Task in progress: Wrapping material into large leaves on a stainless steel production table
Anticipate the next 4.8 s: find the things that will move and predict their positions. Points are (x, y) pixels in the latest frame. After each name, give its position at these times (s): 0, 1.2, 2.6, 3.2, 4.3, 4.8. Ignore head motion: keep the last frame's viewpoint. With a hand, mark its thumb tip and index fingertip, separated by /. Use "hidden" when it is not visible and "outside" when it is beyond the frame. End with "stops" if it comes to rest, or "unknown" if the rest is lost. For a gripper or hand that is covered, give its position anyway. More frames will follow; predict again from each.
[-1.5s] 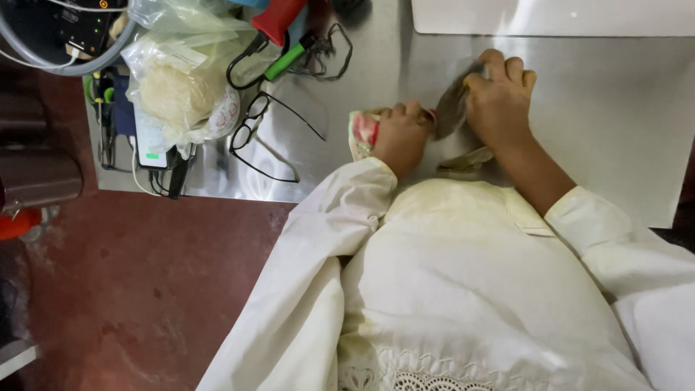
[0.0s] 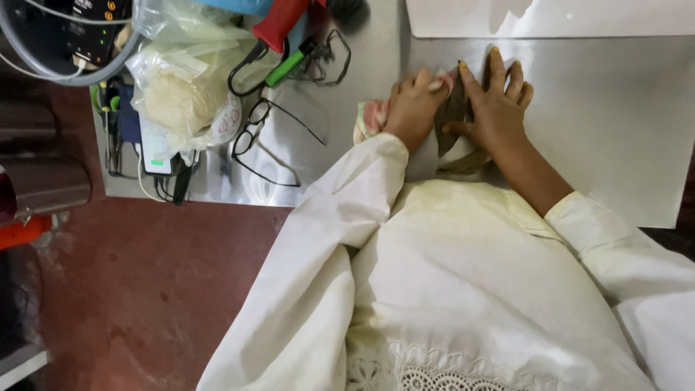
red and white cloth: (375, 115) (381, 111) (405, 127) (409, 128) (373, 120) (368, 117)
large dried bay leaf: (451, 114) (452, 115) (463, 106) (435, 103) (442, 92) (447, 94)
left hand: (440, 104)/(446, 86) (456, 89)/(462, 73) (422, 96)/(423, 86) (420, 87)/(414, 57) (426, 102)/(439, 84) (415, 110)/(443, 87)
right hand: (446, 131)/(460, 65) (446, 134)/(467, 62) (454, 103)/(456, 96) (454, 123)/(438, 115) (458, 138)/(447, 109) (463, 151)/(451, 115)

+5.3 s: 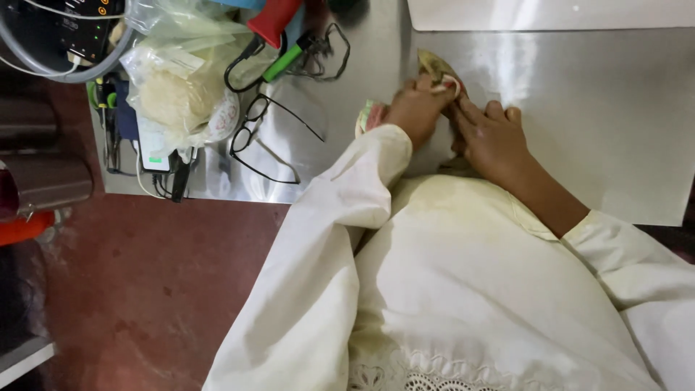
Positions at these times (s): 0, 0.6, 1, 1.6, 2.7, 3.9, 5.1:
red and white cloth: (374, 115) (430, 53) (366, 120) (370, 118) (369, 110) (370, 112) (377, 102)
large dried bay leaf: (443, 78) (444, 88) (448, 108) (449, 111) (449, 105) (449, 106) (455, 100)
left hand: (435, 103)/(453, 83) (411, 85)/(442, 56) (422, 109)/(432, 88) (422, 107)/(437, 82) (429, 88)/(442, 63) (435, 85)/(444, 69) (445, 81)/(454, 58)
right hand: (457, 144)/(451, 102) (459, 146)/(451, 103) (459, 115)/(452, 81) (452, 118)/(446, 71) (454, 117)/(451, 59) (455, 125)/(455, 96) (447, 122)/(469, 90)

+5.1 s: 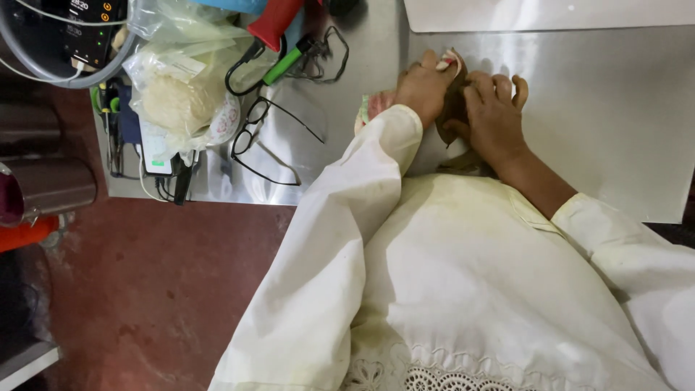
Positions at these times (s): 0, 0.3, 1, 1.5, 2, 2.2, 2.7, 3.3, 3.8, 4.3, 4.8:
red and white cloth: (377, 105) (372, 110) (382, 92) (378, 97) (447, 62) (447, 60) (408, 125) (376, 101) (366, 110) (363, 121) (359, 123)
large dried bay leaf: (453, 103) (452, 99) (452, 103) (451, 107) (449, 106) (448, 104) (444, 103) (447, 109) (445, 102) (444, 91) (453, 86)
left hand: (443, 84)/(452, 62) (437, 98)/(450, 83) (449, 71)/(460, 51) (449, 79)/(457, 68) (432, 77)/(431, 86) (443, 72)/(457, 69) (430, 71)/(447, 53) (448, 89)/(458, 86) (417, 117)/(440, 101) (421, 127)/(441, 107) (408, 122)/(429, 105)
right hand: (446, 125)/(467, 93) (447, 124)/(461, 96) (449, 125)/(460, 95) (448, 121)/(459, 90) (447, 125)/(462, 98) (447, 124)/(461, 95) (446, 129)/(464, 80) (445, 132)/(449, 62) (439, 145)/(454, 57) (438, 136)/(461, 54) (449, 140)/(437, 115)

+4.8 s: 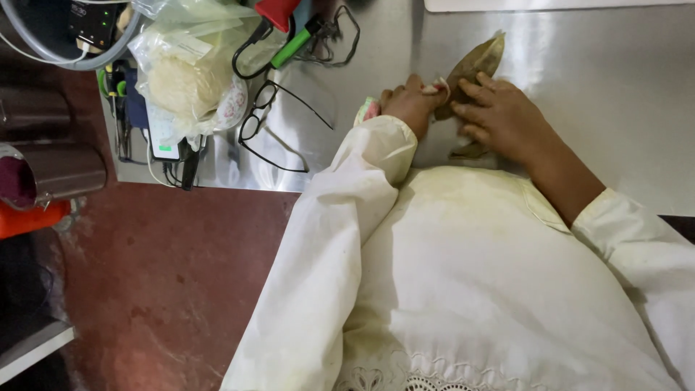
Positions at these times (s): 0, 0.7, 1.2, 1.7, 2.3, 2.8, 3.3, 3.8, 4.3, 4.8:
red and white cloth: (370, 110) (373, 105) (369, 106) (363, 112) (410, 114) (415, 132) (458, 78) (460, 79) (420, 131) (477, 73)
large dried bay leaf: (471, 72) (474, 74) (475, 74) (471, 73) (468, 93) (483, 96) (486, 102) (484, 105) (482, 95) (489, 98)
left hand: (422, 110)/(445, 92) (443, 87)/(455, 78) (444, 95)/(457, 79) (422, 118)/(439, 107) (427, 79)/(438, 77) (445, 86)/(454, 69) (451, 109)/(464, 85) (455, 104)/(469, 80) (443, 77)/(465, 60) (462, 101)/(487, 81)
right hand: (464, 129)/(453, 103) (462, 153)/(447, 118) (465, 152)/(448, 116) (463, 147)/(448, 116) (480, 100)/(487, 80) (486, 94)/(475, 72) (479, 103)/(476, 69) (480, 103)/(475, 68) (478, 103)/(479, 62) (494, 117)/(509, 88)

